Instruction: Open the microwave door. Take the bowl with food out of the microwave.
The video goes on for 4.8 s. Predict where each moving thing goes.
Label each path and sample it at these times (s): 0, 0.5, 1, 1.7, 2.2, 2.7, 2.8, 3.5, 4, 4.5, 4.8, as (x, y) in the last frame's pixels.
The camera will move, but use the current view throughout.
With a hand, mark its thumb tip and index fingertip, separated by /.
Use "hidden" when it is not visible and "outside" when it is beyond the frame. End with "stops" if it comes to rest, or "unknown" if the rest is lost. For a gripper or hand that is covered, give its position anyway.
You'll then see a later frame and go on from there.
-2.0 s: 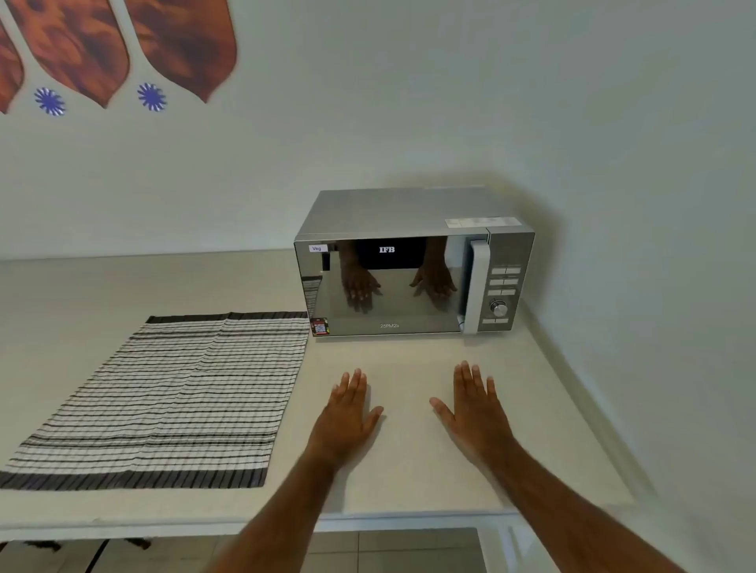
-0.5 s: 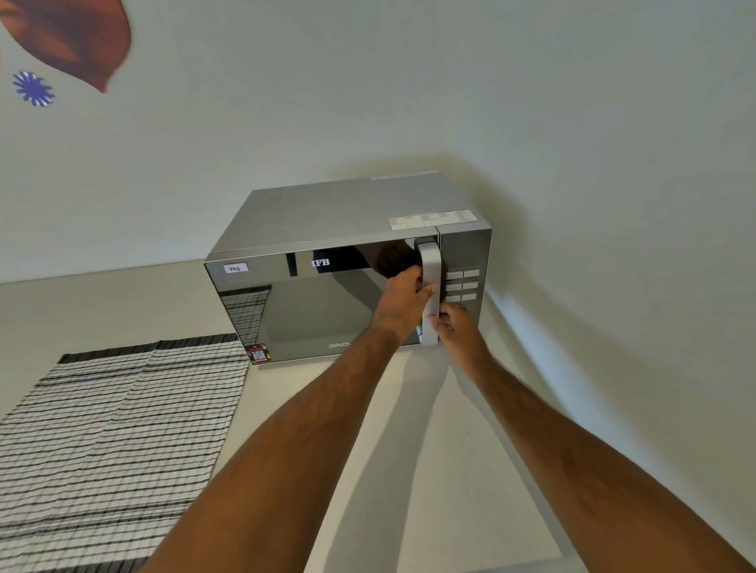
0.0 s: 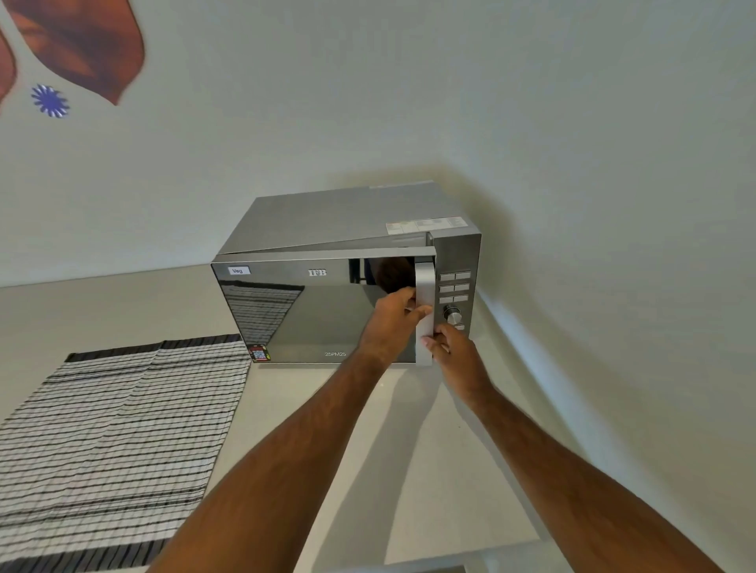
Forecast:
silver mirrored microwave door: (331, 310) (326, 325) (305, 344) (264, 390) (216, 399) (186, 396) stops
left hand: (427, 307)/(423, 300) (418, 342)/(419, 333) (367, 403)/(377, 392) (206, 485)/(237, 483) (110, 479)/(158, 473) (96, 461)/(79, 452) (213, 444)/(210, 435) (328, 325)/(320, 318) (313, 284)/(314, 286) (320, 273)/(315, 280) (317, 275)/(315, 279)
right hand: (423, 337)/(425, 335) (414, 373)/(417, 368) (370, 440)/(372, 438) (325, 505)/(342, 508) (366, 485)/(363, 486) (398, 453)/(394, 449) (398, 438)/(395, 437) (374, 349)/(374, 347) (353, 288)/(351, 292) (353, 270)/(354, 274) (344, 275)/(349, 282)

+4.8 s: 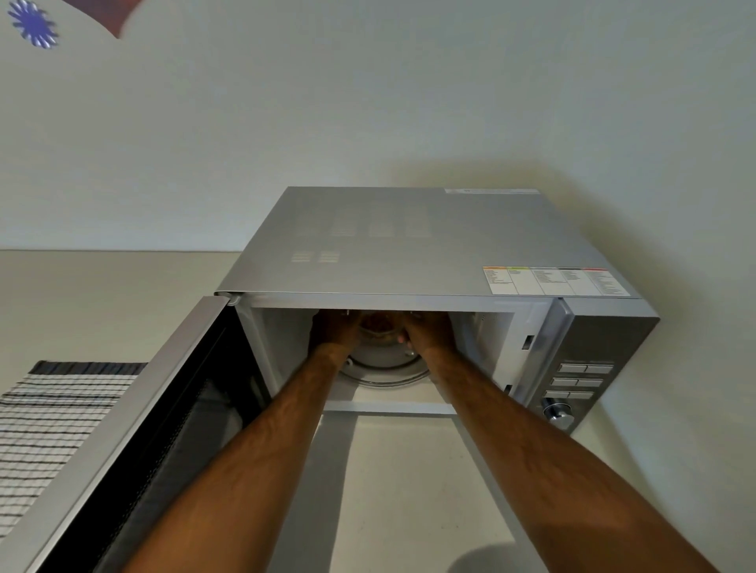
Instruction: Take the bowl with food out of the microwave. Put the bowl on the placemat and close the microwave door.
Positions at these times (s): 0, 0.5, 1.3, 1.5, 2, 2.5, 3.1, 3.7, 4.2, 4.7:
glass bowl with orange food: (378, 324) (386, 337) (403, 444) (395, 478) (159, 501) outside outside outside outside outside
left hand: (356, 305)/(352, 306) (358, 328)/(358, 337) (349, 418)/(354, 447) (317, 440)/(323, 472) (22, 441)/(76, 465) outside outside outside outside outside
right hand: (394, 312)/(400, 324) (414, 339)/(410, 347) (448, 430)/(444, 429) (453, 451)/(449, 463) (288, 433)/(303, 440) outside outside (7, 513)/(23, 518) (13, 531)/(14, 533) outside

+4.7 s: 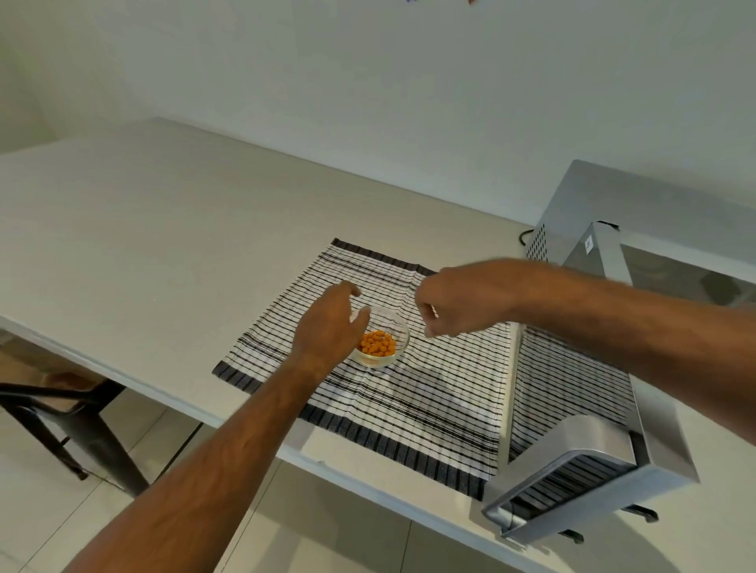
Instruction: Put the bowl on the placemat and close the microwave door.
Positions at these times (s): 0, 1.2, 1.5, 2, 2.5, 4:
silver mirrored microwave door: (573, 384) (640, 380) (670, 377) (683, 366) (663, 337) (643, 315)
left hand: (373, 306)/(367, 297) (623, 520)/(625, 512) (703, 529)/(699, 518) outside outside (753, 396)/(736, 388)
right hand: (425, 335)/(443, 331) (673, 492)/(639, 439) outside outside outside outside

